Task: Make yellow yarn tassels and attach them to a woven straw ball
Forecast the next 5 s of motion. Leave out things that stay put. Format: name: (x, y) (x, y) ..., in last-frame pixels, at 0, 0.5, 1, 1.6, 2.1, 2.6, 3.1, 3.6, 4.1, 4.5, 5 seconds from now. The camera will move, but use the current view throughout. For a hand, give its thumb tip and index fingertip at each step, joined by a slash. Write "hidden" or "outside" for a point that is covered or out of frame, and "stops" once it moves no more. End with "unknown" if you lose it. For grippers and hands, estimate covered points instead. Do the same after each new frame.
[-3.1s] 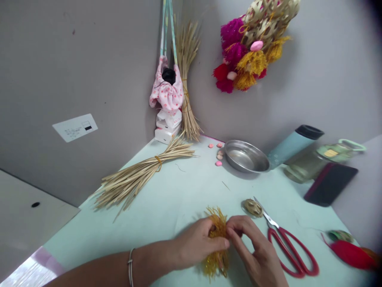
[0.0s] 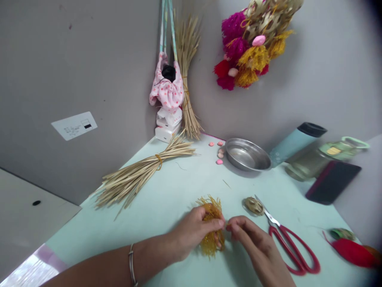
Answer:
left hand: (227, 222)/(223, 221) (230, 222)/(223, 223) (227, 232)/(224, 229) (232, 232)/(228, 232) (227, 223)/(223, 224) (225, 229)/(221, 226) (231, 229)/(226, 228) (225, 217)/(228, 221) (230, 222)/(225, 222) (229, 222)/(224, 222) (227, 220)/(223, 222)
right hand: (231, 224)/(229, 231) (228, 225)/(227, 237) (225, 229)/(227, 238) (229, 224)/(236, 246) (228, 226)/(226, 233) (224, 229)/(226, 238) (226, 228)/(228, 237) (224, 227)/(225, 238) (229, 227)/(225, 230) (241, 221)/(237, 214) (231, 226)/(232, 233)

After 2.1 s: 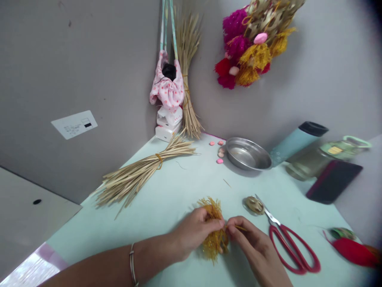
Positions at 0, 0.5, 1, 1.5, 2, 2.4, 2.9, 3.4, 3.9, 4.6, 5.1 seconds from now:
left hand: (228, 222)/(223, 223) (226, 228)/(222, 226) (232, 228)/(226, 228) (226, 216)/(229, 220) (231, 222)/(225, 221) (230, 221)/(225, 222) (228, 219)/(224, 222) (229, 221)/(223, 222) (226, 217)/(219, 222) (228, 219)/(222, 223) (235, 232)/(230, 234)
right hand: (228, 225)/(226, 233) (225, 229)/(226, 238) (226, 227)/(228, 237) (225, 226)/(226, 238) (229, 226)/(226, 229) (242, 220)/(237, 213) (231, 225)/(232, 233) (231, 226)/(232, 229) (230, 235)/(220, 225) (228, 228)/(226, 233) (230, 228)/(230, 231)

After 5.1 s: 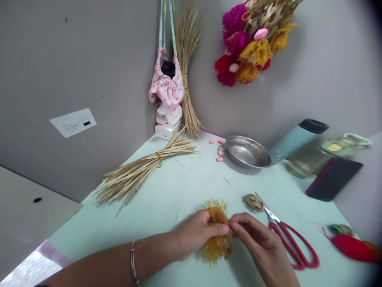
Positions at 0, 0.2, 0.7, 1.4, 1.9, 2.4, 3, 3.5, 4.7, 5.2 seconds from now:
yellow yarn tassel: (217, 230) (215, 226) (215, 227) (215, 229) (214, 227) (212, 228) (211, 222) (212, 224) (210, 225) (213, 230)
left hand: (234, 228)/(230, 231) (230, 217)/(227, 220) (231, 220)/(226, 224) (233, 225)/(226, 225) (231, 221)/(225, 222) (228, 216)/(224, 222) (225, 209)/(226, 217) (227, 213)/(233, 220) (226, 217)/(221, 215) (229, 219)/(227, 220)
right hand: (230, 224)/(230, 228) (234, 219)/(233, 217) (228, 224)/(229, 236) (229, 223)/(230, 229) (227, 223)/(227, 229) (224, 225)/(226, 233) (226, 223)/(225, 232) (225, 222)/(226, 231) (243, 210)/(241, 223) (236, 220)/(235, 223)

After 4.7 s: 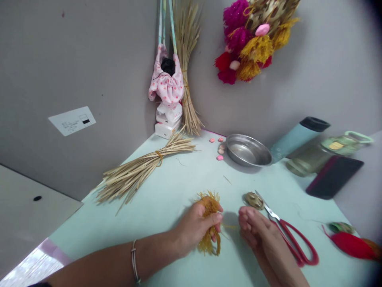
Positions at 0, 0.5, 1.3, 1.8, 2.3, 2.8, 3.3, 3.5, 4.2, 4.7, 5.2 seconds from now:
yellow yarn tassel: (210, 222) (214, 227) (213, 225) (215, 225) (213, 221) (218, 230) (213, 219) (213, 221) (211, 220) (214, 226) (214, 230)
left hand: (226, 215)/(221, 213) (229, 217)/(227, 218) (226, 210)/(225, 221) (230, 218)/(226, 219) (228, 213)/(224, 215) (235, 230)/(231, 231) (228, 213)/(226, 215) (230, 218)/(227, 217) (226, 215)/(221, 210) (230, 222)/(226, 217) (228, 227)/(224, 226)
right hand: (243, 208)/(242, 221) (236, 218)/(236, 221) (229, 219)/(226, 223) (247, 211)/(237, 211) (231, 222)/(233, 233) (243, 213)/(236, 210) (230, 223)/(227, 225) (234, 223)/(232, 224) (230, 222)/(234, 236) (230, 220)/(232, 236) (226, 224)/(227, 229)

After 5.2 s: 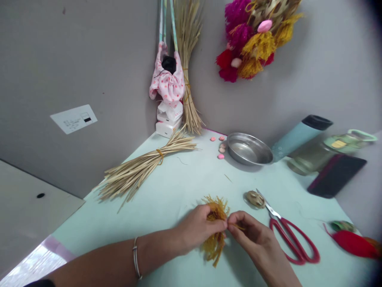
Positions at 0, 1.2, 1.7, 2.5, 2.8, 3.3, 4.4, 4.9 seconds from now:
left hand: (229, 225)/(225, 223) (232, 218)/(225, 218) (229, 212)/(221, 216) (224, 208)/(215, 216) (226, 208)/(218, 216) (231, 215)/(222, 222) (231, 217)/(224, 223) (237, 229)/(234, 234)
right hand: (227, 222)/(228, 227) (228, 220)/(229, 228) (238, 218)/(235, 220) (235, 227)/(221, 213) (243, 217)/(239, 210) (244, 213)/(244, 212) (229, 224)/(223, 222) (252, 212)/(247, 207)

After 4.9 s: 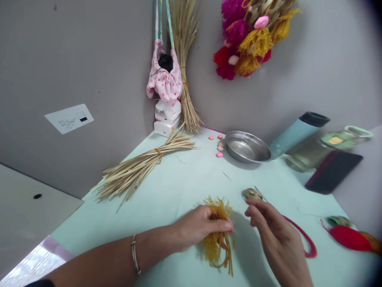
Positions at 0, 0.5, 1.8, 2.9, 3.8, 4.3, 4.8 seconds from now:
yellow yarn tassel: (218, 230) (214, 222) (214, 223) (213, 220) (211, 218) (219, 236) (212, 219)
left hand: (235, 226)/(233, 231) (232, 216)/(227, 217) (230, 215)/(223, 217) (230, 212)/(224, 214) (225, 208)/(218, 210) (239, 234)/(233, 234) (228, 210)/(221, 211)
right hand: (250, 209)/(245, 204) (239, 210)/(232, 217) (228, 216)/(229, 230) (226, 219)/(226, 230) (245, 212)/(241, 203) (243, 212)/(243, 205) (236, 215)/(239, 220)

